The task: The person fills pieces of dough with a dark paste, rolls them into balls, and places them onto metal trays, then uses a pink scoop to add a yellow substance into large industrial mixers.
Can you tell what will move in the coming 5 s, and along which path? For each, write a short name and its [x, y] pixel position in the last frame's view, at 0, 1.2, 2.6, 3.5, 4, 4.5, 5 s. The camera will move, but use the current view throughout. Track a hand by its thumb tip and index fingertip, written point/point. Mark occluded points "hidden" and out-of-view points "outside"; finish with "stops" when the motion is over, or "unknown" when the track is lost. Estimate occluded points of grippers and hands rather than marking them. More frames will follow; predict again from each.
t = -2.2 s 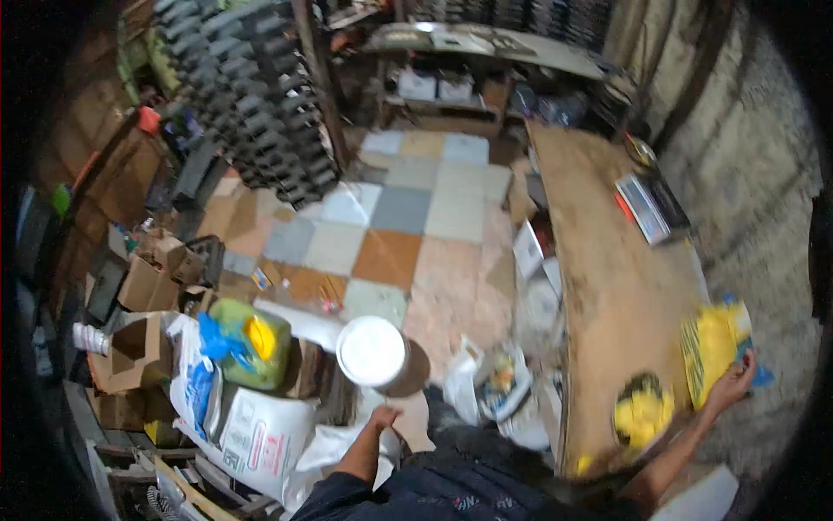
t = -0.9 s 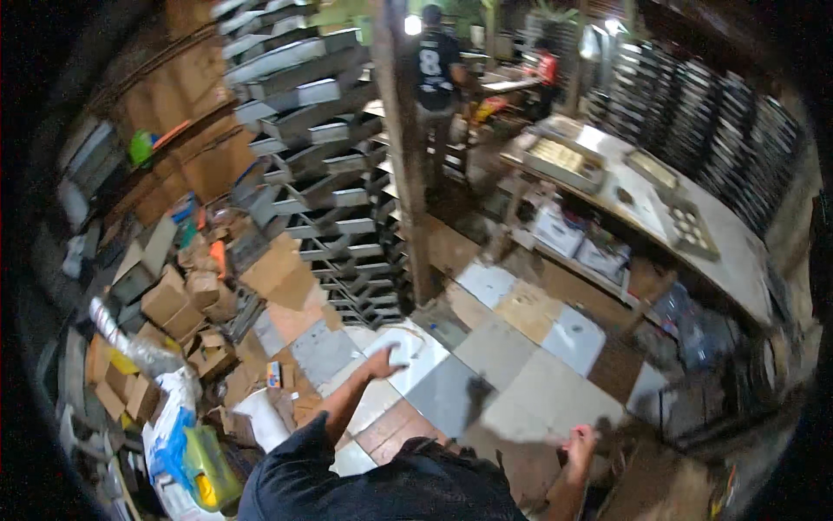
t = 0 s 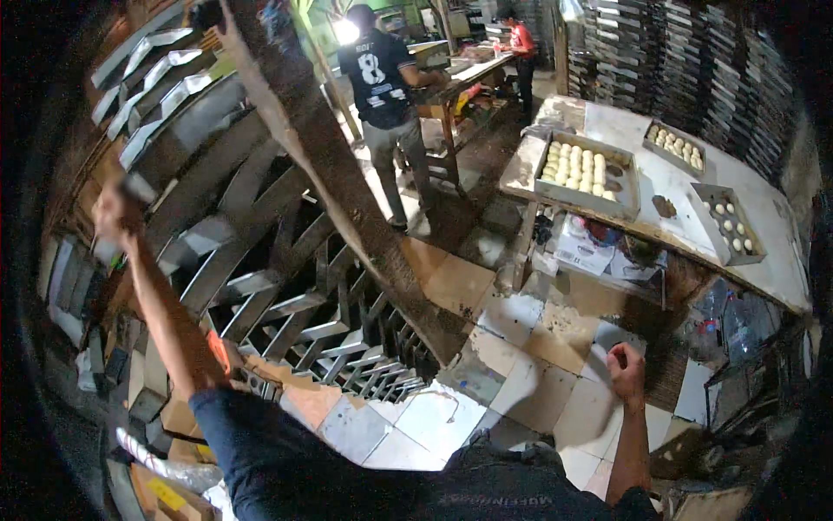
dark metal baking tray with round marks: [163, 141] [692, 173] [733, 209] stops
pale dough ball: hidden hidden [571, 185] [677, 192] [671, 209] [663, 209] [651, 195]
left hand: [110, 186]/[112, 183] [729, 256]/[727, 255] [577, 194]/[563, 189] [682, 209]/[677, 175] [676, 213]/[658, 202] [656, 209]/[659, 213] [649, 191]/[648, 194]
right hand: [609, 357]/[611, 357] [733, 270]/[722, 254] [726, 239]/[730, 237] [672, 202]/[667, 197] [672, 200]/[664, 200] [669, 193]/[663, 198] [665, 224]/[663, 216]

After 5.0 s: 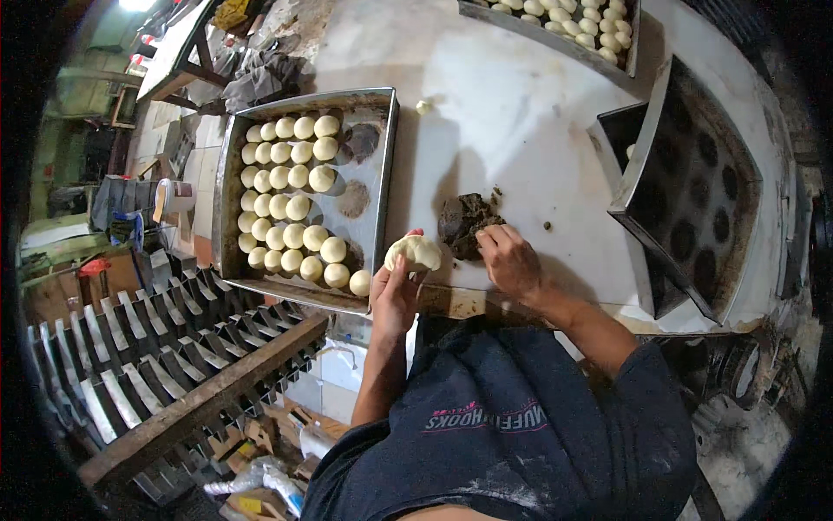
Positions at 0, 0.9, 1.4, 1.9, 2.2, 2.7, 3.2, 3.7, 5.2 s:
pale dough ball: [413, 254] [425, 246] [338, 365] [318, 460] [354, 487] [576, 466] [689, 351] [674, 252] [657, 202]
pale dough ball: [315, 237] [315, 237] [315, 237] [315, 237] [315, 237] [315, 237] [315, 237] [315, 237] [555, 277]
left hand: [399, 257]/[414, 235] [421, 240]/[427, 220] [346, 346]/[339, 313] [342, 454]/[316, 413] [386, 474]/[367, 461] [531, 463]/[560, 433] [696, 342]/[681, 318] [634, 291]/[634, 266] [588, 326]/[572, 276]
right hand: [485, 253]/[481, 236] [466, 233]/[456, 217] [368, 353]/[357, 338] [343, 449]/[336, 444] [375, 475]/[374, 459] [570, 439]/[584, 428] [685, 350]/[680, 332] [667, 243]/[664, 232] [583, 352]/[590, 309]

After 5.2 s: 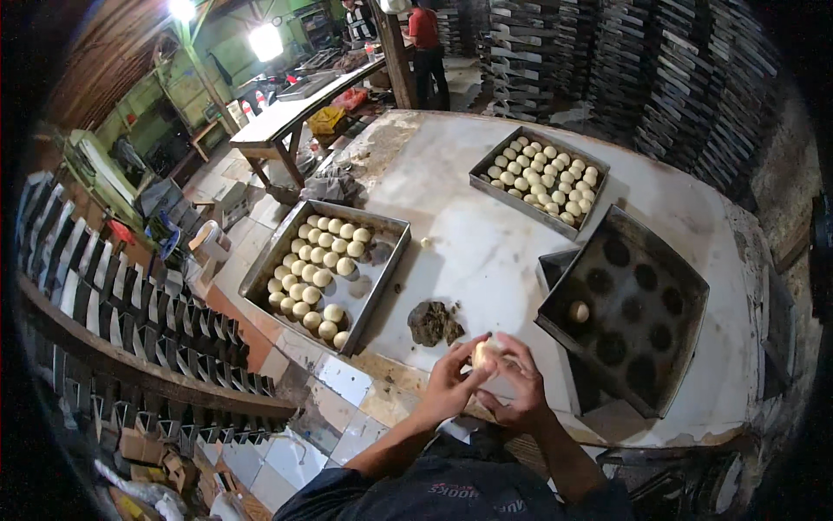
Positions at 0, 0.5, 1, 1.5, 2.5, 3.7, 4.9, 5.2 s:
pale dough ball: [484, 354] [368, 398] [358, 390] [385, 331] [330, 343] [367, 426] [578, 297] [602, 276]
left hand: [494, 369]/[488, 338] [361, 411]/[369, 397] [328, 382]/[357, 374] [376, 319]/[387, 312] [331, 373]/[307, 334] [383, 448]/[352, 395] [483, 381]/[482, 368] [358, 340]/[356, 329]
right hand: [487, 387]/[494, 354] [364, 387]/[364, 383] [408, 362]/[411, 359] [443, 330]/[445, 322] [327, 358]/[327, 346] [388, 449]/[383, 434] [591, 289]/[595, 267] [586, 292]/[590, 273]

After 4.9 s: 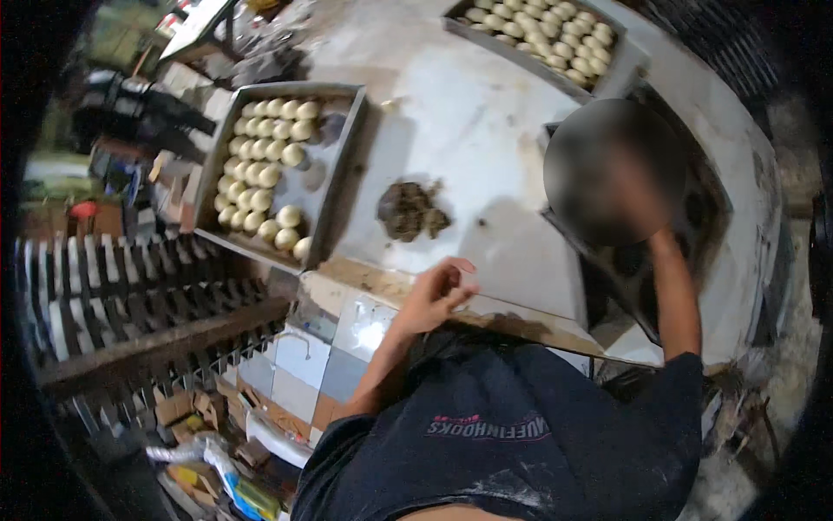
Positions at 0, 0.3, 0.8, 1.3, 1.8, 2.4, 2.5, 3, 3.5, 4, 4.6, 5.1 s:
pale dough ball: [602, 193] [627, 167] stops
pale dough ball: [289, 216] [289, 216] [375, 235] [505, 335] [333, 358] [327, 282] [337, 260] [371, 194] [254, 309] [252, 405] [368, 424] [584, 296]
left hand: [475, 292]/[474, 274] [320, 247]/[316, 234] [386, 252]/[365, 214] [499, 335]/[496, 295] [334, 351]/[355, 333] [315, 283]/[337, 260] [327, 258]/[344, 236] [370, 199]/[374, 179] [265, 316]/[267, 266] [285, 408]/[251, 383] [414, 461]/[384, 372] [596, 310]/[594, 296]
right hand: [607, 175]/[613, 148] [617, 200]/[625, 176] [437, 275]/[441, 246] [514, 327]/[518, 301] [335, 331]/[333, 312] [418, 203]/[423, 192] [426, 200]/[426, 192] [398, 204]/[399, 183] [274, 304]/[272, 290] [264, 415]/[253, 405] [400, 428]/[397, 422] [603, 306]/[605, 286]

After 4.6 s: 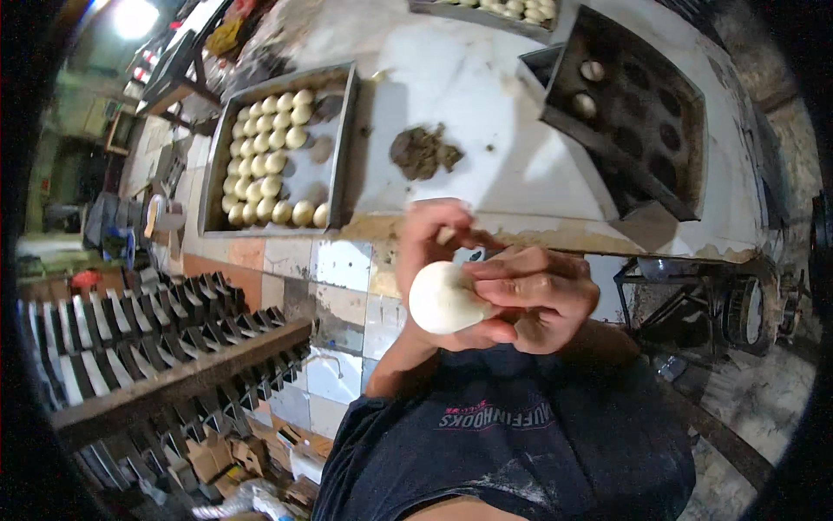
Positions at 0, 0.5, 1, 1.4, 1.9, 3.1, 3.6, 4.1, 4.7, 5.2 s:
pale dough ball: [445, 297] [601, 170] [629, 101] stops
pale dough ball: [295, 138] [295, 138] [295, 138] [304, 141] [462, 135] [405, 324] [351, 391] [390, 247] [436, 164] [428, 163]
left hand: [514, 331]/[449, 215] [618, 191]/[610, 180] [521, 165]/[513, 148] [304, 149]/[294, 159] [472, 154]/[444, 95] outside [317, 457]/[284, 422] [392, 244]/[379, 215] [407, 161]/[430, 160] [419, 158]/[424, 154]
right hand: [482, 301]/[478, 282] [622, 160]/[615, 143] [622, 109]/[624, 86] [554, 119]/[555, 105] [475, 148]/[474, 132] [409, 330]/[406, 290] [363, 395]/[350, 356] [383, 229]/[383, 216] [465, 172]/[456, 158] [469, 155]/[467, 152]

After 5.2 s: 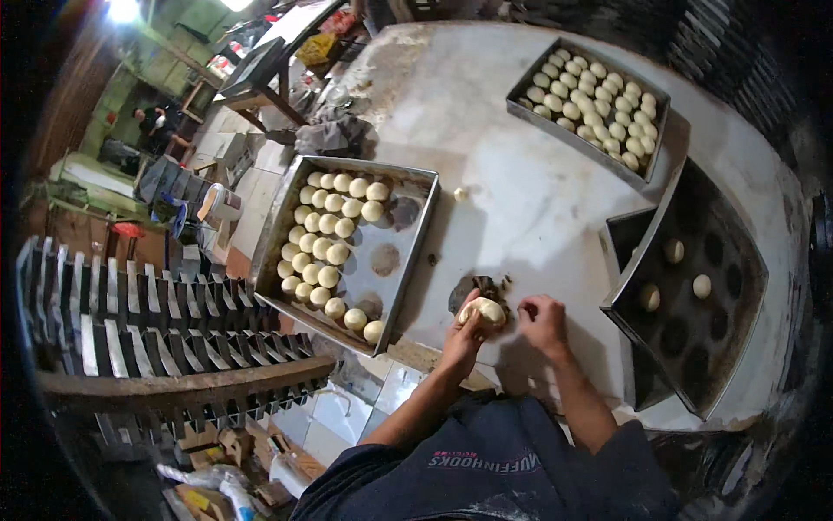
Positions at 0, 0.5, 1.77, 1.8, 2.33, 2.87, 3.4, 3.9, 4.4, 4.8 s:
pale dough ball: [483, 313] [420, 335] [393, 520] outside [641, 461] [687, 433] [676, 397] [676, 327] stops
pale dough ball: [355, 319] [355, 319] [355, 319] [355, 319] [355, 319] [355, 319] [355, 319] [355, 319] [356, 320] [573, 392]
left hand: [476, 307]/[481, 296] [421, 336]/[422, 308] outside/[402, 503] outside/[417, 507] [637, 465]/[648, 435] [710, 453]/[728, 413] [663, 415]/[662, 399] [530, 406]/[533, 393] [364, 322]/[354, 310] [562, 418]/[562, 367]
right hand: [523, 309]/[523, 304] [442, 349]/[439, 335] outside outside [656, 462]/[671, 447] [707, 444]/[707, 423] [689, 390]/[683, 378] [693, 337]/[698, 311] [622, 387]/[623, 377] [557, 401]/[562, 378]

